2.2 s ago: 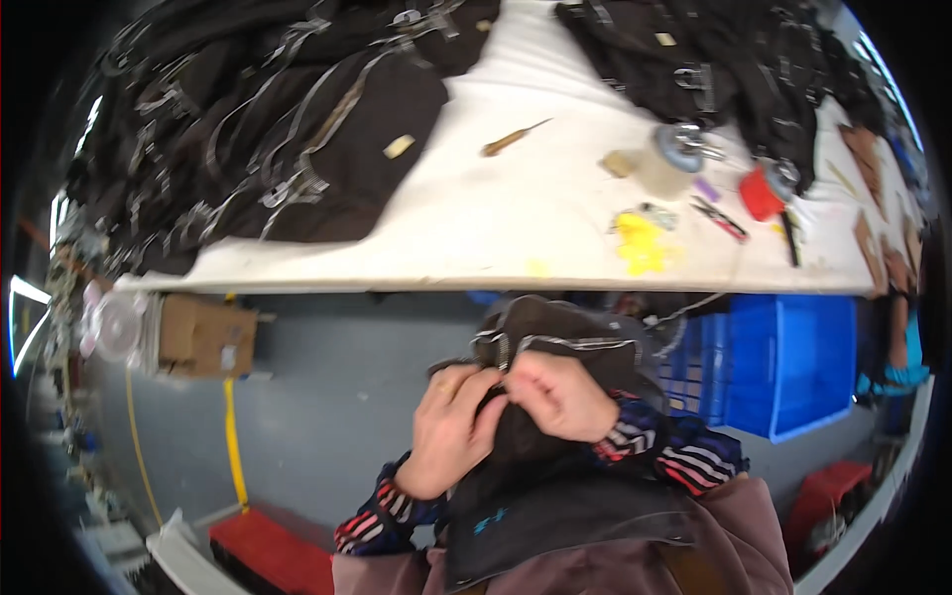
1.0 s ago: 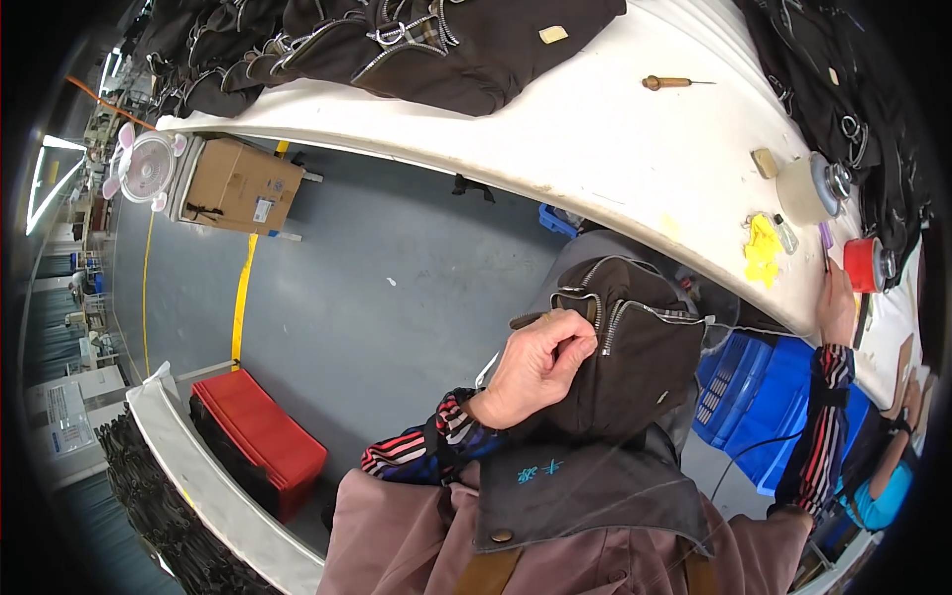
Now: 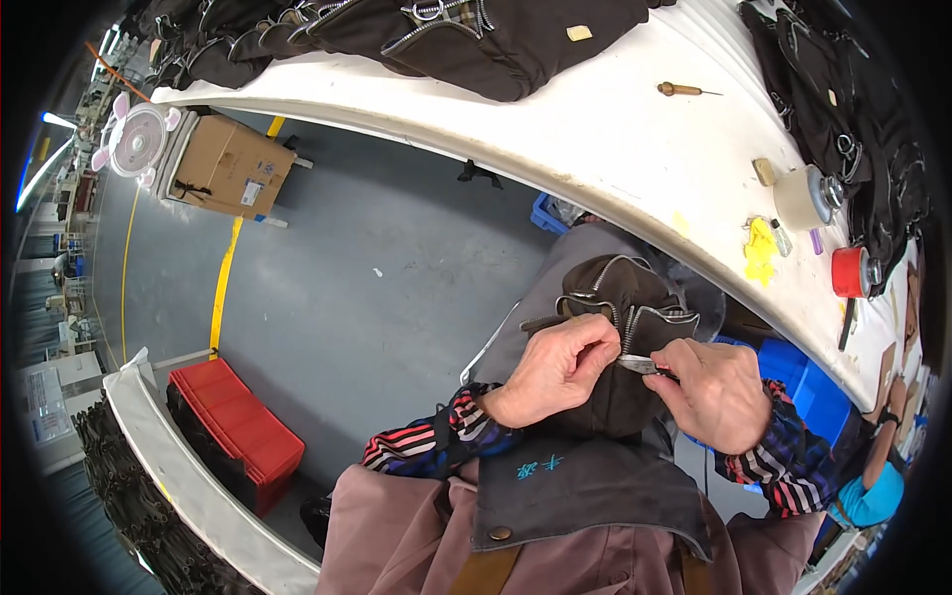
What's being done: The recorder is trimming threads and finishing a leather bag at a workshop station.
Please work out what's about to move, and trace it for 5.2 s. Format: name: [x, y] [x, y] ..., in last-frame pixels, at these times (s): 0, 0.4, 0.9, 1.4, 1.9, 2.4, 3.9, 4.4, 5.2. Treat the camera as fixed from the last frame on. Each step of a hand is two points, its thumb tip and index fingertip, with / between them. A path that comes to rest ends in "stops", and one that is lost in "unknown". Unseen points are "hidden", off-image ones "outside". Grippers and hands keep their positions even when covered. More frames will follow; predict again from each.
red and black thread snips: [649, 366] [639, 364] [655, 359] [639, 353] [635, 355] [639, 353] [650, 390] stops
left hand: [611, 348]/[608, 353] [609, 353]/[608, 356] [568, 329]/[571, 337] [579, 344]/[579, 326] [591, 361]/[586, 372] [597, 360]/[595, 370] [609, 374]/[599, 376] stops
right hand: [654, 384]/[672, 365] [670, 376]/[671, 370] [639, 396]/[662, 349] [609, 372]/[632, 372] [604, 375]/[606, 375] [618, 369]/[606, 363] [658, 414]/[676, 402] [659, 409]/[680, 415] [663, 410]/[676, 408]

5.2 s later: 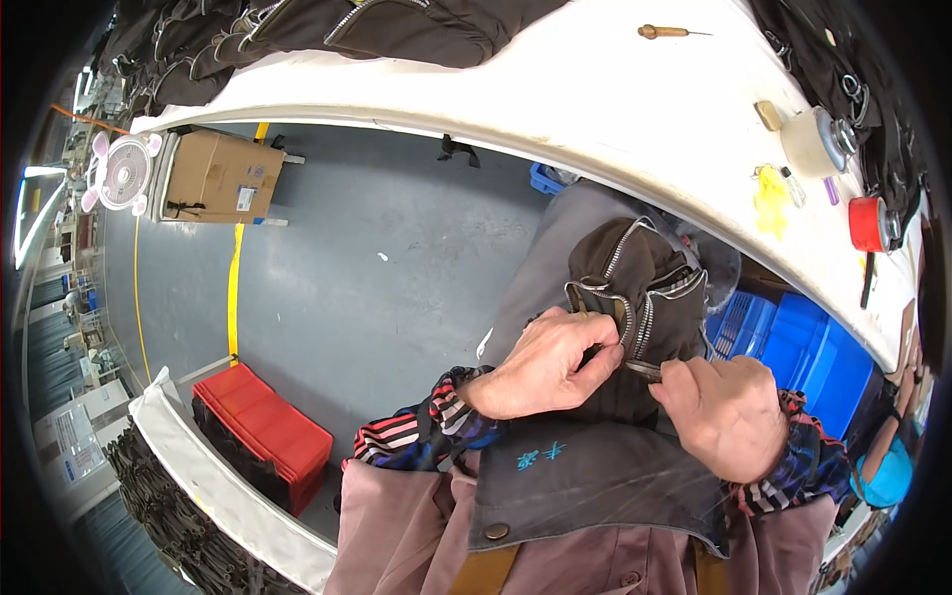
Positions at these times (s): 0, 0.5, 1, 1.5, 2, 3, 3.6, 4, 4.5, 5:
dark brown zippered bag: [635, 315] [610, 321] [614, 345] [604, 333] [615, 328] [601, 300] [620, 324] [634, 308] [637, 307] [629, 313]
red and black thread snips: [649, 370] [658, 288] [589, 297] [614, 299] [644, 313] [797, 177] stops
left hand: [612, 352]/[600, 353] [558, 346]/[553, 329] [569, 434]/[582, 414] [571, 336]/[557, 348] [543, 353]/[557, 344] [501, 295]/[511, 283] [543, 377]/[539, 377] [607, 385]/[606, 366] [624, 387]/[623, 356] [627, 396]/[607, 356]
right hand: [673, 390]/[686, 389] [662, 307]/[662, 286] [590, 315]/[609, 278] [610, 319]/[623, 280] [644, 330]/[652, 302] [609, 324]/[624, 266] [623, 296]/[645, 304] [623, 270]/[628, 282] [632, 277]/[629, 291] [631, 285]/[624, 296]

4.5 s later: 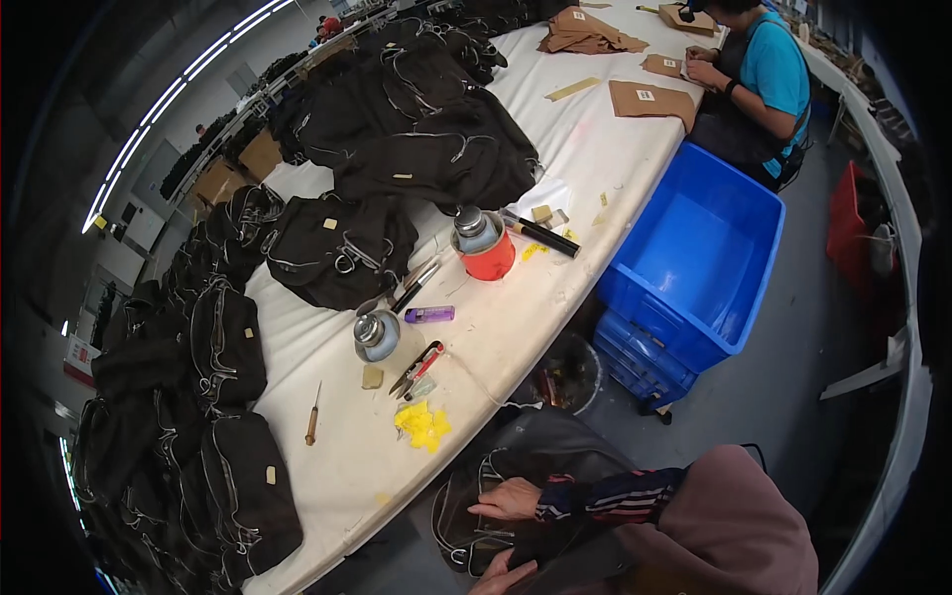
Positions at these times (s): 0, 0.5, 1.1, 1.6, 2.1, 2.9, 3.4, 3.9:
dark brown zippered bag: [495, 518] [496, 525] [502, 524] [500, 524] [504, 517] [499, 519] [504, 526] [477, 536]
left hand: [536, 560]/[529, 541] [541, 563]/[528, 547] [544, 563]/[538, 549] [540, 564]/[537, 554] [539, 558]/[541, 552] [538, 557]/[533, 551] [518, 554]/[530, 547] [468, 560]/[489, 539]
right hand: [473, 512]/[494, 507] [476, 516]/[496, 514] [482, 516]/[500, 514] [483, 516]/[502, 515] [484, 515]/[502, 513] [482, 511]/[499, 511] [471, 491]/[491, 490] [493, 527]/[488, 520]

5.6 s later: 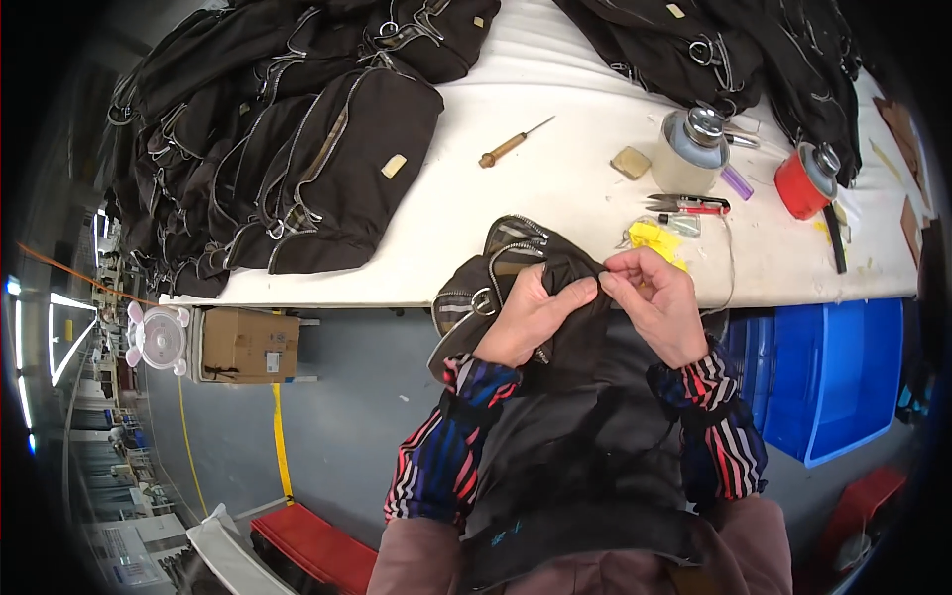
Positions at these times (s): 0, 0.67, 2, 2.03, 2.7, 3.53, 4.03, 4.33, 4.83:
dark brown zippered bag: [521, 300] [485, 344] [530, 314] [529, 314] [525, 318] [521, 309] stops
red and black thread snips: [689, 204] [689, 204] [689, 204] [689, 204] [689, 204] [676, 204] [713, 226] [666, 274] [641, 283]
left hand: [592, 283]/[597, 280] [558, 349]/[559, 345] [599, 291]/[602, 285] stops
right hand: [605, 278]/[605, 268] [569, 331]/[570, 321] [636, 294]/[635, 275] [632, 296]/[632, 277] [643, 290]/[640, 281] [705, 219]/[695, 201] [727, 233]/[719, 227] [677, 292]/[670, 254] [669, 294]/[663, 273]

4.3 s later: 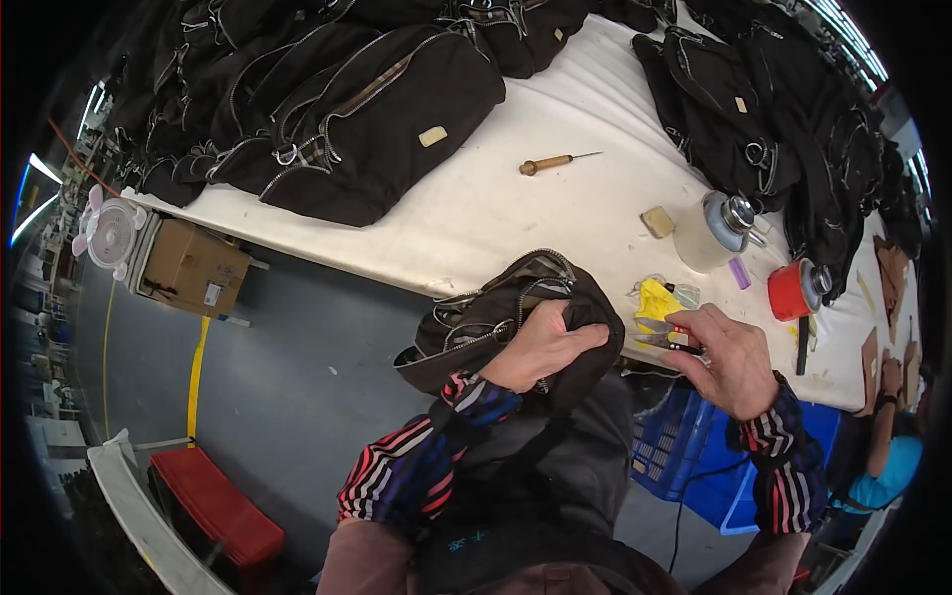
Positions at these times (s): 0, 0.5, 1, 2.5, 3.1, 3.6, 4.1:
red and black thread snips: [669, 336] [643, 338] [636, 342] [634, 347] [650, 352] [636, 346] [638, 345]
right hand: [674, 355]/[680, 321] [665, 355]/[668, 335] [665, 363]/[662, 336] [661, 362]/[659, 339] [669, 368]/[674, 348] [659, 363]/[662, 339] [658, 364]/[663, 343]

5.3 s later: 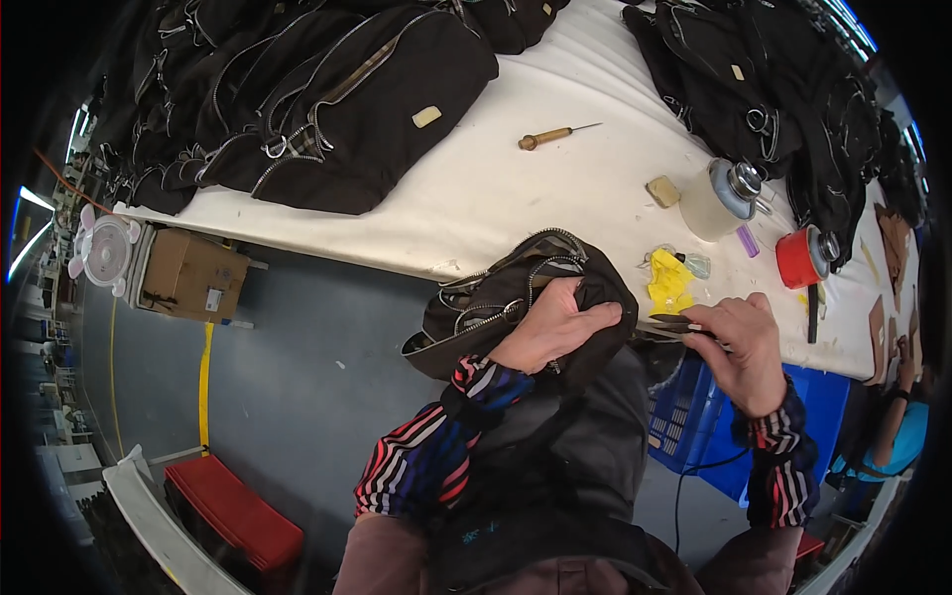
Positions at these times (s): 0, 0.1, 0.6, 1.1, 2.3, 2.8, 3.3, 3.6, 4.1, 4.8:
dark brown zippered bag: [524, 306] [522, 307] [521, 307] [528, 307] [476, 371] [440, 367] [453, 357] [467, 401] [566, 320] [557, 321]
red and black thread snips: [672, 326] [658, 324] [646, 320] [683, 308] [470, 393] [503, 395] [579, 353] [535, 357] [677, 328] [702, 315]
left hand: [622, 309]/[624, 307] [621, 310]/[623, 307] [619, 307]/[617, 311] [624, 307]/[626, 303] [448, 431]/[448, 402] [456, 422]/[439, 377] [485, 409]/[465, 362] [509, 411]/[486, 374] [626, 305]/[628, 309] [629, 314]/[628, 320]
right hand: [692, 342]/[695, 318] [681, 338]/[683, 315] [677, 345]/[672, 313] [665, 325]/[673, 315] [457, 403]/[470, 395] [487, 426]/[484, 420] [554, 390]/[547, 391] [541, 374]/[523, 379] [667, 329]/[666, 328] [676, 307]/[684, 306]

